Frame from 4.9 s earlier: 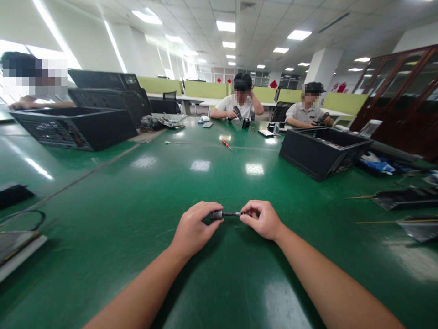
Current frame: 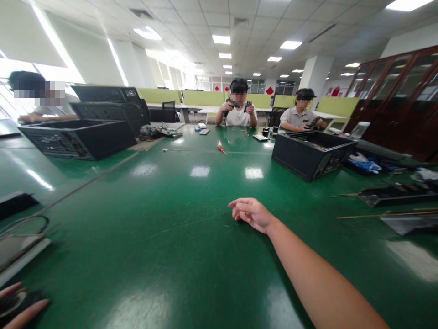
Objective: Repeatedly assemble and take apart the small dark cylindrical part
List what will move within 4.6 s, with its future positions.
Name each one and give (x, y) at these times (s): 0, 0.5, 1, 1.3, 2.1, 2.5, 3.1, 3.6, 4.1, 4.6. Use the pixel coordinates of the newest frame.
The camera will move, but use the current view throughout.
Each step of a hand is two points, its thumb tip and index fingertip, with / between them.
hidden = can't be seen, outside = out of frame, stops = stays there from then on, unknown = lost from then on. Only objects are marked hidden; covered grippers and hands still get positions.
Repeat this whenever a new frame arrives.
small dark cylindrical part with shaft: hidden (160, 210) (218, 216) (219, 217) (220, 216) (221, 217) (218, 217) (217, 216) stops
right hand: (236, 205)/(230, 207) (231, 212)/(226, 206) (224, 226)/(225, 208) (224, 226)/(225, 217) (225, 223)/(225, 219) (226, 221)/(226, 219) stops

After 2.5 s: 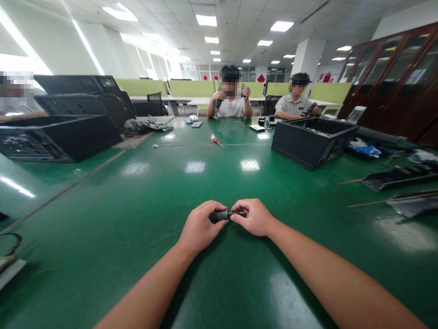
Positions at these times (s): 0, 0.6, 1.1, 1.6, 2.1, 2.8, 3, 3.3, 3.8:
small dark cylindrical part with shaft: (225, 215) (223, 215) (222, 215) (221, 214) (220, 212) (218, 210) (218, 211) (217, 210) (214, 208)
left hand: (224, 219)/(225, 212) (221, 219)/(224, 210) (221, 219)/(222, 210) (220, 217)/(221, 209) (219, 217)/(220, 208) (218, 215)/(218, 206) (218, 215)/(218, 205) (216, 214)/(217, 204) (214, 213)/(218, 202)

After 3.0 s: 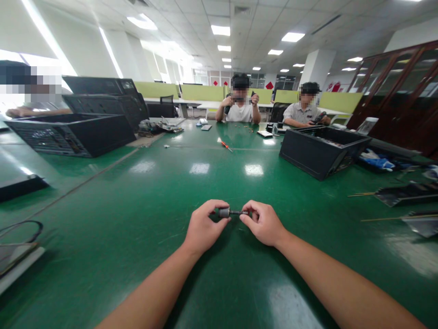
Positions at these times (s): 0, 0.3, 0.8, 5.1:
right hand: (243, 217)/(243, 216) (244, 216)/(244, 215) (243, 216)/(245, 216) (245, 218)/(234, 218)

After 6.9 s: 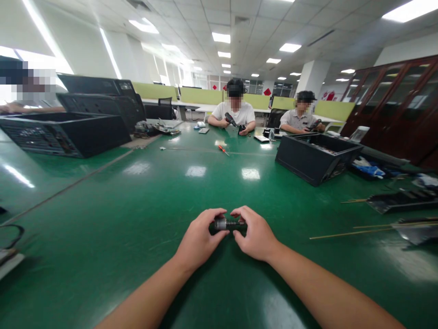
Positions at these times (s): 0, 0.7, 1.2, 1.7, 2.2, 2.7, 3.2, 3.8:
left hand: (224, 230)/(226, 213) (225, 230)/(228, 217) (226, 232)/(230, 220) (226, 231)/(229, 223) (222, 226)/(225, 220) (222, 225)/(223, 218) (221, 223)/(222, 216) (219, 221)/(221, 214)
right hand: (237, 233)/(230, 216) (233, 230)/(231, 225) (233, 233)/(229, 230) (233, 231)/(231, 229) (235, 227)/(234, 226) (236, 224)/(234, 223) (237, 221)/(235, 223) (238, 221)/(237, 223)

